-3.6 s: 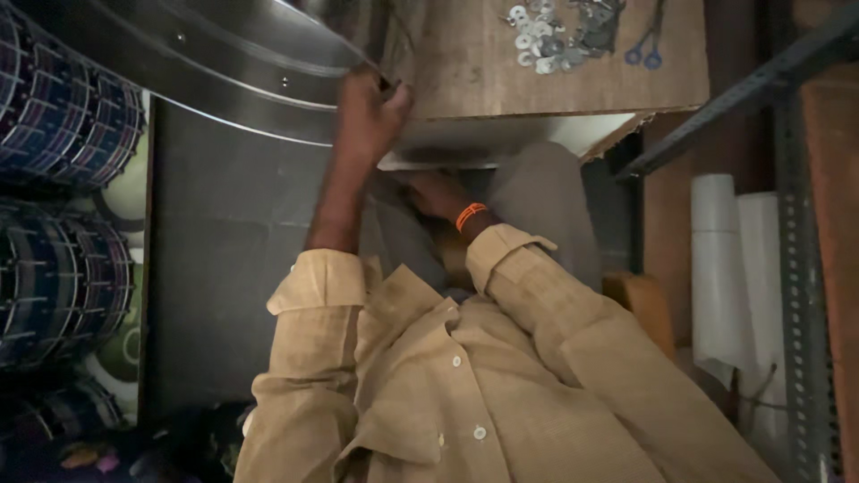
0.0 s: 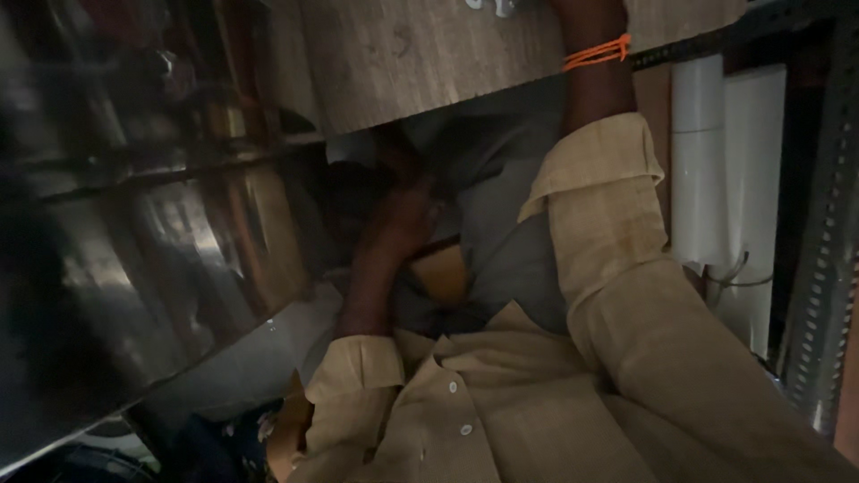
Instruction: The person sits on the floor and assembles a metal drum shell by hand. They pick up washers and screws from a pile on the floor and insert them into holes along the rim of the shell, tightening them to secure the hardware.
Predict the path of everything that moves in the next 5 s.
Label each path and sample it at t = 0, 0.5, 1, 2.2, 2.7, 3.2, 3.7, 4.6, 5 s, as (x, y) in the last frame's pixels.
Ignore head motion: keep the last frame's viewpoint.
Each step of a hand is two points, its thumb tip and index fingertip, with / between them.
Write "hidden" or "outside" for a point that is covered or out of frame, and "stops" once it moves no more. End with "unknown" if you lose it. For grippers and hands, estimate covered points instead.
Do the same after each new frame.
metal eye bolt: hidden hidden hidden (432, 134) (432, 132) (416, 128) (412, 113) (521, 31) outside
left hand: (440, 206)/(435, 183) (443, 206)/(438, 178) (438, 153)/(443, 134) (399, 125)/(401, 123) (401, 130)/(406, 127) (397, 126)/(400, 116) (395, 125)/(400, 106) outside unknown

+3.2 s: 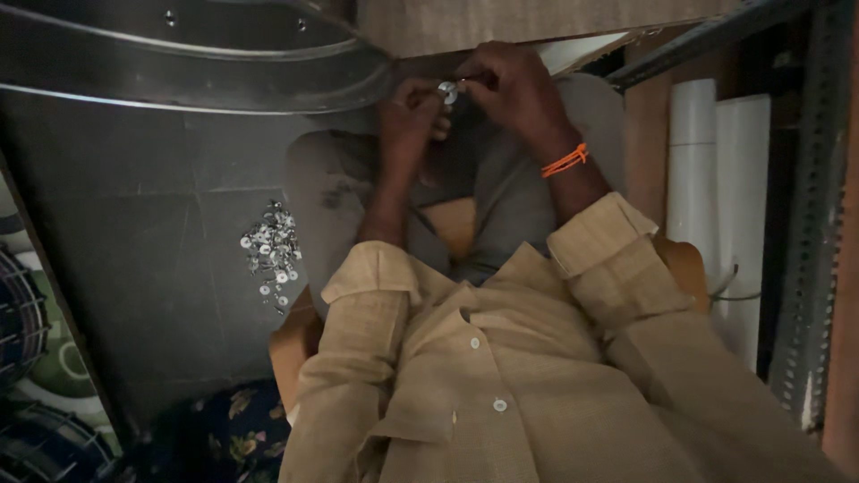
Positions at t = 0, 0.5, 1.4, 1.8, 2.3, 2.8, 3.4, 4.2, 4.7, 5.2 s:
metal eye bolt: (463, 82) (457, 76) (561, 6) outside outside outside outside outside outside outside
flat metal washer: (447, 93) (453, 78) hidden hidden hidden hidden outside outside outside hidden
left hand: (438, 93)/(441, 86) (438, 90)/(443, 76) outside unknown
right hand: (463, 86)/(466, 73) (460, 78)/(464, 66) outside outside outside outside outside outside outside outside

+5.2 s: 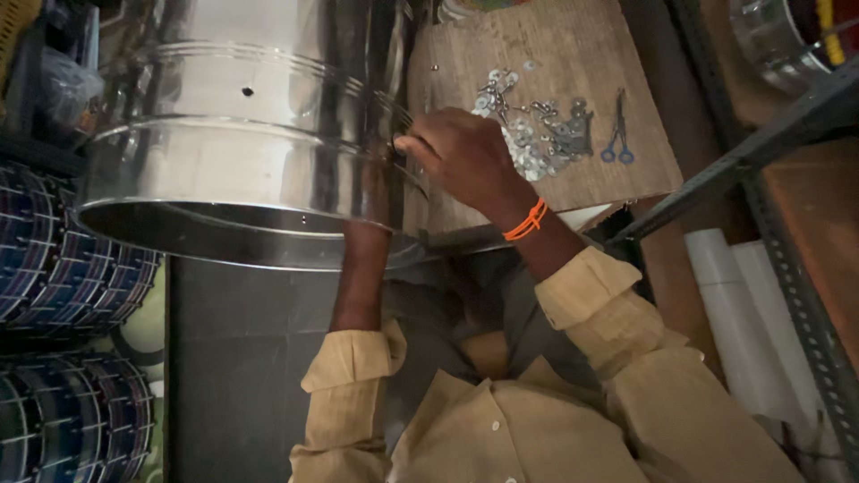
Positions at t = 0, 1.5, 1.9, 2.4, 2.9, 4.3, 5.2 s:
metal eye bolt: (399, 142) (388, 156) (379, 158) (377, 165) (375, 169) (376, 172) (407, 164)
left hand: (378, 163)/(380, 141) (396, 177)/(396, 148) (385, 176)/(388, 153) (379, 177)/(373, 159) (381, 183)/(374, 156) (382, 177)/(379, 150) (388, 195)/(388, 173)
right hand: (403, 145)/(420, 139) (401, 160)/(398, 139) (397, 152)/(402, 148) (393, 155)/(402, 153) (391, 157)/(404, 156) (392, 157)/(400, 154) (413, 163)/(426, 148)

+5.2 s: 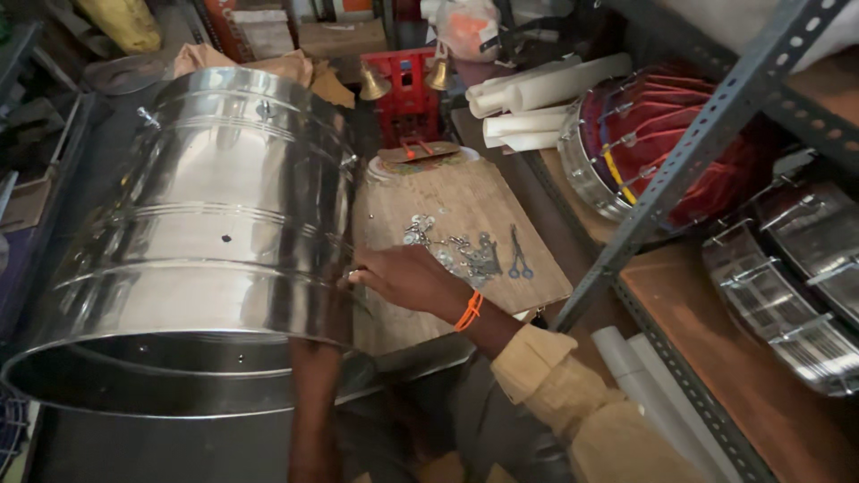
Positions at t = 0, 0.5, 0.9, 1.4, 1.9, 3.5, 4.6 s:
steel drum shell: (208, 241) (208, 241) (208, 241) (208, 241) (208, 241) (173, 307) (261, 267)
metal eye bolt: (353, 276) (357, 270) (355, 267) (352, 270) (398, 308) stops
left hand: (335, 313)/(333, 295) (333, 300)/(337, 289) (332, 302)/(333, 286) (337, 310)/(322, 290) (327, 294)/(336, 285) (157, 367)/(199, 345) (351, 331)/(338, 325)
right hand: (355, 279)/(365, 267) (359, 282)/(363, 265) (361, 274)/(367, 269) (358, 281)/(360, 262) (353, 251)/(362, 272) (369, 313)/(360, 282) (359, 389)/(367, 402)

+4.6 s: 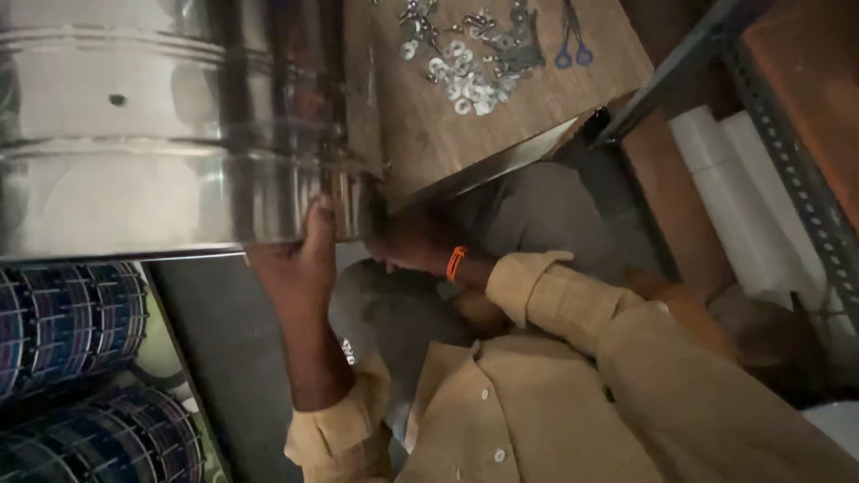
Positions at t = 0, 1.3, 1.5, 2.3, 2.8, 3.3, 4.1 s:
steel drum shell: (181, 127) (212, 153) stops
left hand: (321, 202)/(305, 194) (408, 249)/(393, 245) (465, 277)/(461, 274) (466, 273)/(464, 265) (467, 270)/(467, 263) (467, 265)/(468, 261) (436, 239)/(443, 244)
right hand: (369, 244)/(381, 253) (459, 143)/(458, 131) (444, 123)/(440, 106) (505, 49)/(504, 50) (490, 76)/(490, 70) (483, 81)/(489, 74) (491, 122)/(487, 106)

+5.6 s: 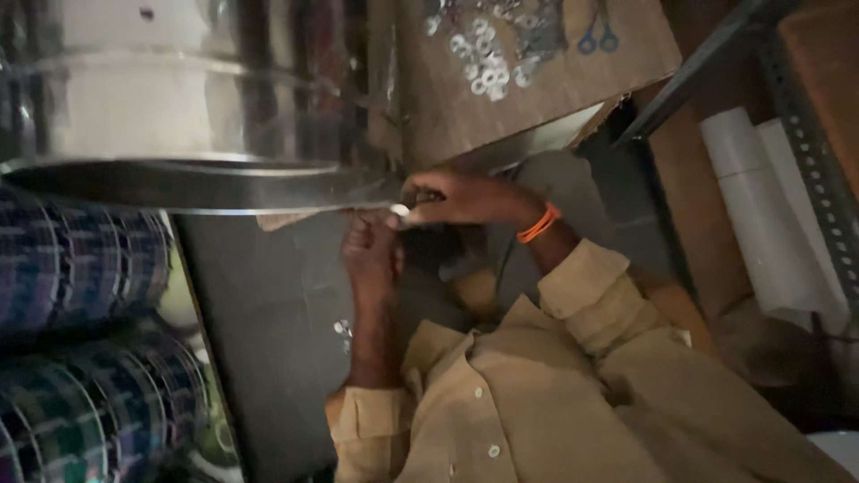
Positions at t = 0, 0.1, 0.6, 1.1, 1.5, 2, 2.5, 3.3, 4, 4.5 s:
metal eye bolt: hidden (432, 193) (432, 196) (414, 207) (404, 225) (403, 161) (380, 58) (370, 70) (368, 78) (371, 78)
flat metal washer: (400, 211) (387, 211) (372, 226) (378, 228) (392, 235) (416, 158) (394, 55) (364, 70) (361, 83) hidden
left hand: (392, 215)/(391, 220) (381, 217)/(383, 221) (367, 234)/(366, 229) (366, 236)/(372, 236) (379, 236)/(385, 238) (341, 234)/(346, 230) (354, 263)/(357, 240) (331, 163)/(324, 153) (371, 93)/(357, 53) (379, 108)/(372, 74)
right hand: (416, 215)/(410, 203) (428, 209)/(407, 195) (434, 202)/(410, 195) (431, 205)/(420, 195) (416, 217)/(409, 213) (421, 159)/(418, 150) (396, 61)/(401, 55) (380, 75)/(371, 46) (375, 84)/(370, 61) (379, 81)/(375, 64)

